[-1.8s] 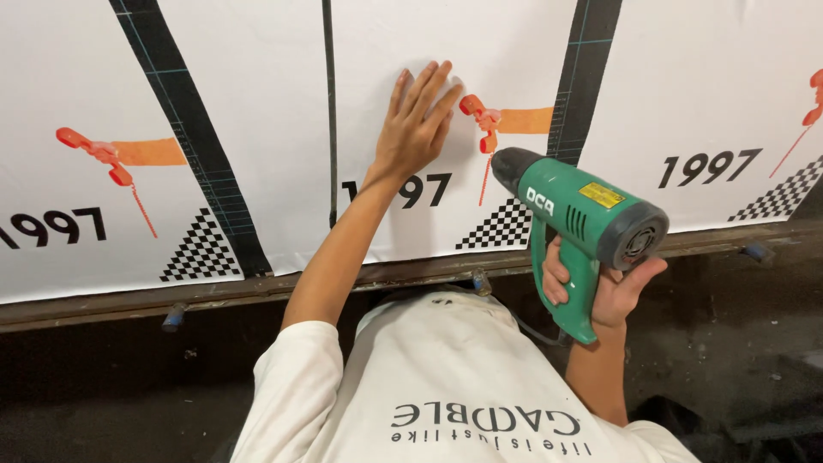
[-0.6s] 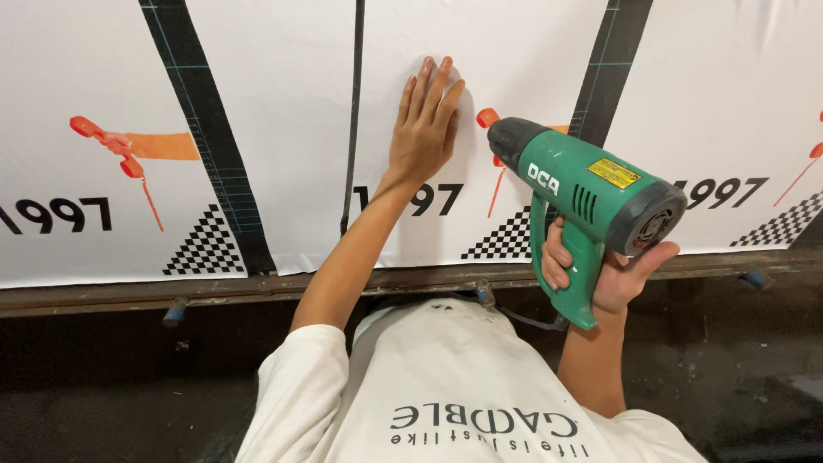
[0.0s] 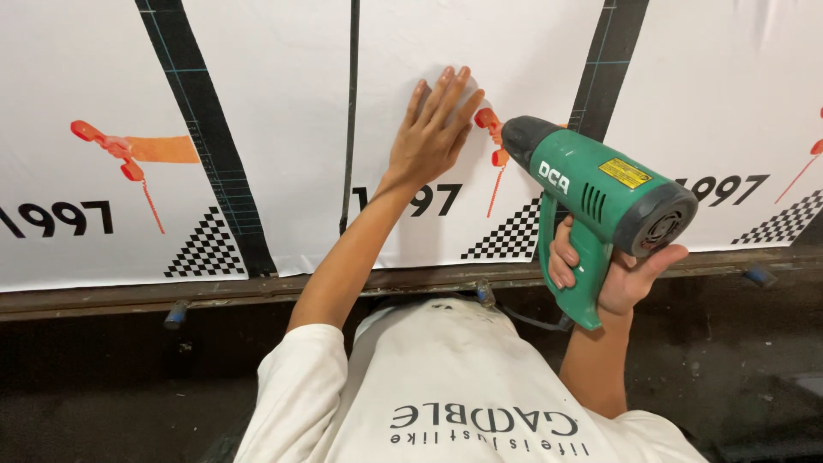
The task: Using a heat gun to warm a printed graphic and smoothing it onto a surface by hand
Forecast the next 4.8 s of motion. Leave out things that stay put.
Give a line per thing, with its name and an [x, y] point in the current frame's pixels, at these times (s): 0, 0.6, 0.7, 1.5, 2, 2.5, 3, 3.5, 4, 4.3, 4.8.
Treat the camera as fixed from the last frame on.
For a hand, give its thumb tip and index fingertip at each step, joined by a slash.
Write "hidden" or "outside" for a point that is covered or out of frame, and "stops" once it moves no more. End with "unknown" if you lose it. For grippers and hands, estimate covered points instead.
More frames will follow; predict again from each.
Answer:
green heat gun: [594, 193] [588, 225] [597, 221] [620, 209] [639, 203] [641, 215] [628, 193] [607, 209] [596, 243] [572, 260] [634, 218]
left hand: [467, 117]/[481, 89] [484, 156]/[495, 108] [484, 156]/[496, 107] [481, 155]/[495, 109] [477, 153]/[493, 108] [476, 152]/[490, 108] [477, 150]/[488, 104] [479, 148]/[494, 110] [483, 168]/[505, 131] [487, 177]/[507, 144] [478, 192]/[509, 158]
right hand: [682, 257]/[562, 234] [676, 278]/[562, 260] [682, 276]/[568, 254] [710, 273]/[592, 247] [727, 278]/[604, 239] [731, 283]/[610, 246] [712, 265]/[592, 231] [696, 277]/[574, 243] [689, 304]/[571, 279] [677, 305]/[558, 283] [721, 288]/[597, 253]

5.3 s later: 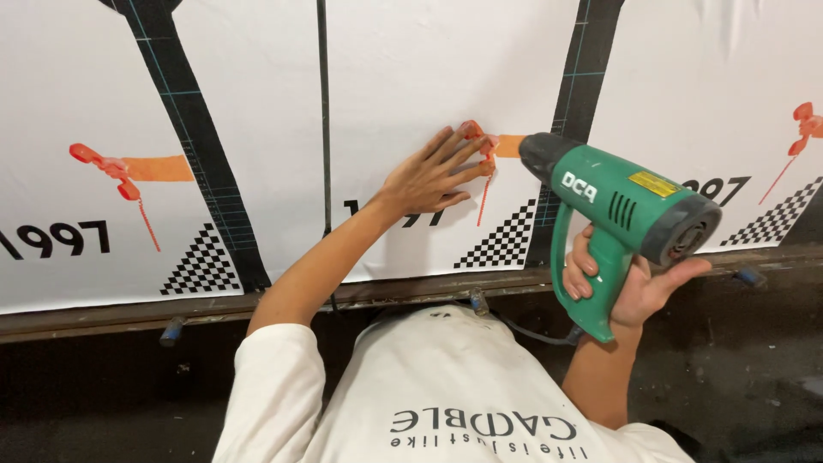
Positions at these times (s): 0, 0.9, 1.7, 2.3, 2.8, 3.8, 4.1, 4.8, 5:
green heat gun: [617, 203] [586, 241] [578, 228] [591, 184] [593, 223] [604, 206] [592, 215] [583, 198] [567, 196]
left hand: [469, 196]/[495, 163] [480, 172]/[480, 119] [473, 160]/[471, 113] [465, 156]/[466, 116] [453, 141]/[453, 114] [442, 118]/[447, 98] [437, 118]/[441, 86] stops
right hand: [701, 273]/[584, 242] [671, 298]/[560, 273] [657, 283]/[550, 265] [673, 245]/[559, 225] [691, 268]/[569, 256] [703, 264]/[576, 240] [688, 275]/[567, 247] [668, 259]/[554, 231] [652, 253]/[542, 232]

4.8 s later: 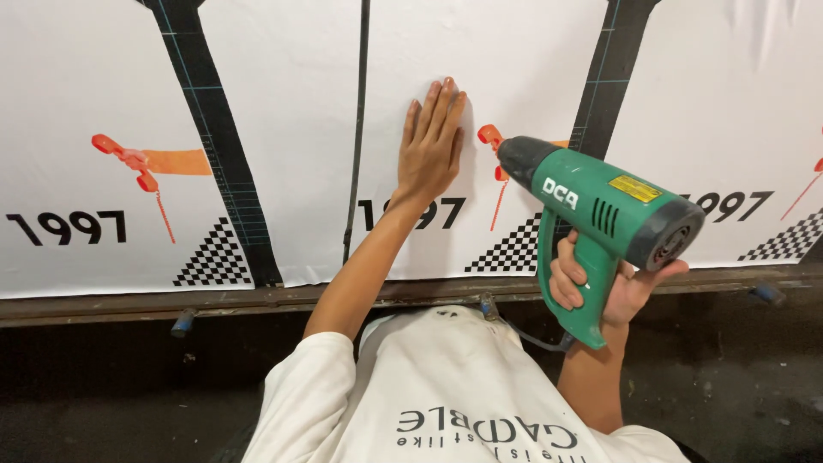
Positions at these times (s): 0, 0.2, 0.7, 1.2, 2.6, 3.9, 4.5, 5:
green heat gun: [598, 208] [582, 205] [587, 206] [604, 208] [590, 198] [605, 222] [600, 239] [648, 232]
left hand: [457, 126]/[462, 94] [455, 125]/[462, 93] [466, 126]/[460, 89] [486, 134]/[459, 85] [453, 126]/[452, 92] [489, 135]/[457, 86] stops
right hand: [683, 273]/[568, 241] [667, 266]/[556, 241] [670, 270]/[556, 243] [693, 275]/[572, 239] [673, 260]/[558, 235] [690, 282]/[573, 252] [684, 295]/[572, 269] [719, 306]/[610, 236]

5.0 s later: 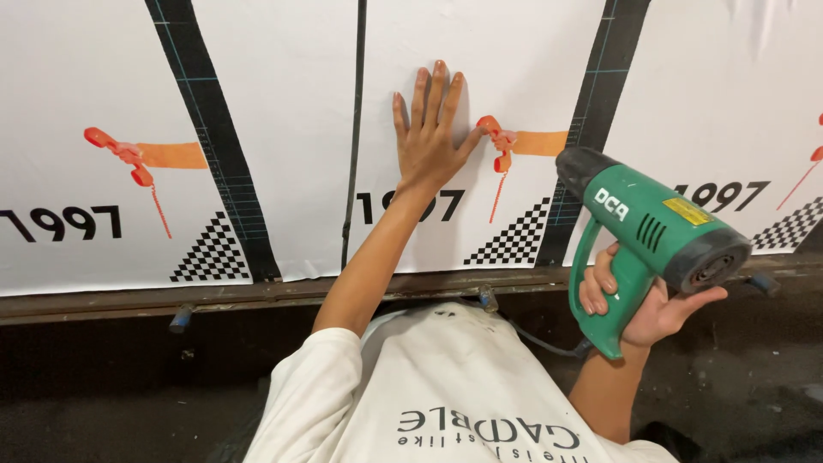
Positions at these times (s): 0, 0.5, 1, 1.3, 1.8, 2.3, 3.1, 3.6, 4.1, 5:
green heat gun: [647, 225] [592, 249] [639, 229] [652, 212] [604, 238] [572, 263] [624, 241] [600, 247] [555, 248] [571, 236]
black power cord: [355, 139] [355, 139] [355, 139] [355, 139] [355, 139] [355, 139] [355, 139] [373, 142] [382, 182] [284, 164]
left hand: [487, 125]/[457, 76] [494, 152]/[489, 108] [483, 169]/[494, 133] [484, 169]/[495, 132] [492, 182]/[503, 152] [494, 173]/[504, 148] [439, 192]/[435, 161] [412, 214]/[392, 183] [412, 256]/[360, 231] [323, 247]/[272, 237]
right hand: [718, 299]/[609, 229] [672, 300]/[565, 276] [715, 294]/[598, 263] [729, 287]/[614, 210] [693, 294]/[578, 268] [661, 303]/[558, 289] [693, 319]/[592, 281] [669, 325]/[571, 280] [637, 317]/[538, 298] [627, 307]/[546, 292]

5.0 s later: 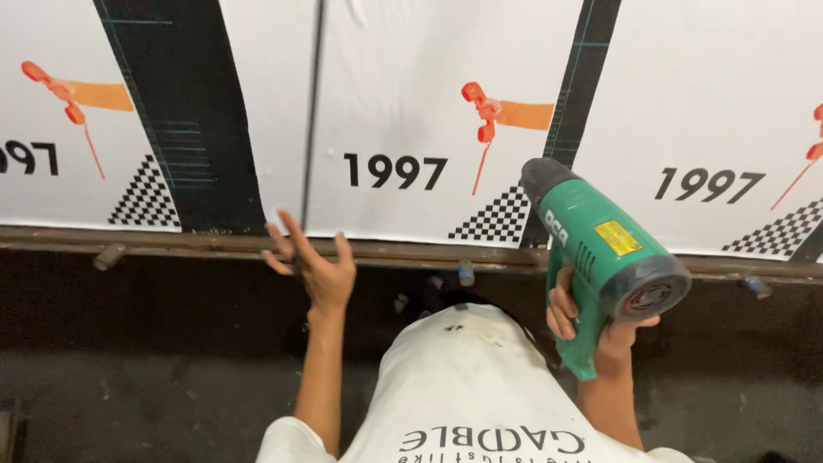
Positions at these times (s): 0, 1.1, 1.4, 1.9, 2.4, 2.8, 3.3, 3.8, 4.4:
green heat gun: [594, 244] [606, 281] [607, 274] [587, 284] [610, 225] [595, 212] [604, 213] [603, 230] [595, 242]
black power cord: [310, 148] [340, 111] stops
left hand: [341, 235]/[293, 220] [367, 124]/[394, 149] [386, 115]/[403, 74] [366, 103]/[394, 53] [455, 114]/[465, 107] [471, 117]/[476, 85] [473, 116]/[477, 83] [471, 111]/[475, 79] [508, 110]/[499, 64]
right hand: [647, 322]/[562, 300] [638, 316]/[575, 304] [650, 357]/[581, 302] [648, 361]/[576, 300] [690, 307]/[573, 268] [669, 277]/[559, 248] [679, 285]/[568, 247] [674, 297]/[567, 238] [662, 306]/[557, 268]

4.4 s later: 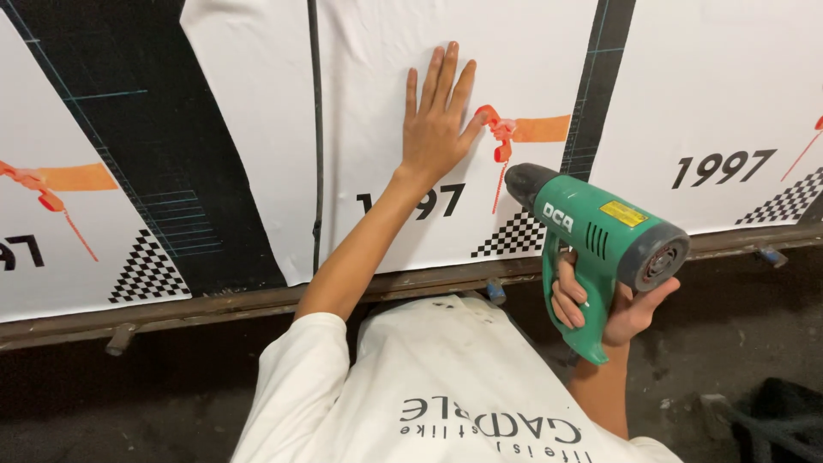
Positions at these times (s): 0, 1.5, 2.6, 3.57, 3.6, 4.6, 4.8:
green heat gun: [595, 231] [608, 220] [667, 203] [656, 205] [654, 204] [619, 230] [611, 251]
left hand: [485, 107]/[471, 62] [486, 103]/[465, 58] [487, 120]/[483, 76] [484, 163]/[493, 119] [484, 163]/[493, 119] [462, 146]/[471, 111] [462, 147]/[471, 111]
right hand: [673, 288]/[561, 262] [692, 281]/[571, 236] [743, 275]/[630, 226] [736, 279]/[620, 232] [735, 278]/[619, 227] [701, 291]/[588, 266] [693, 302]/[584, 285]

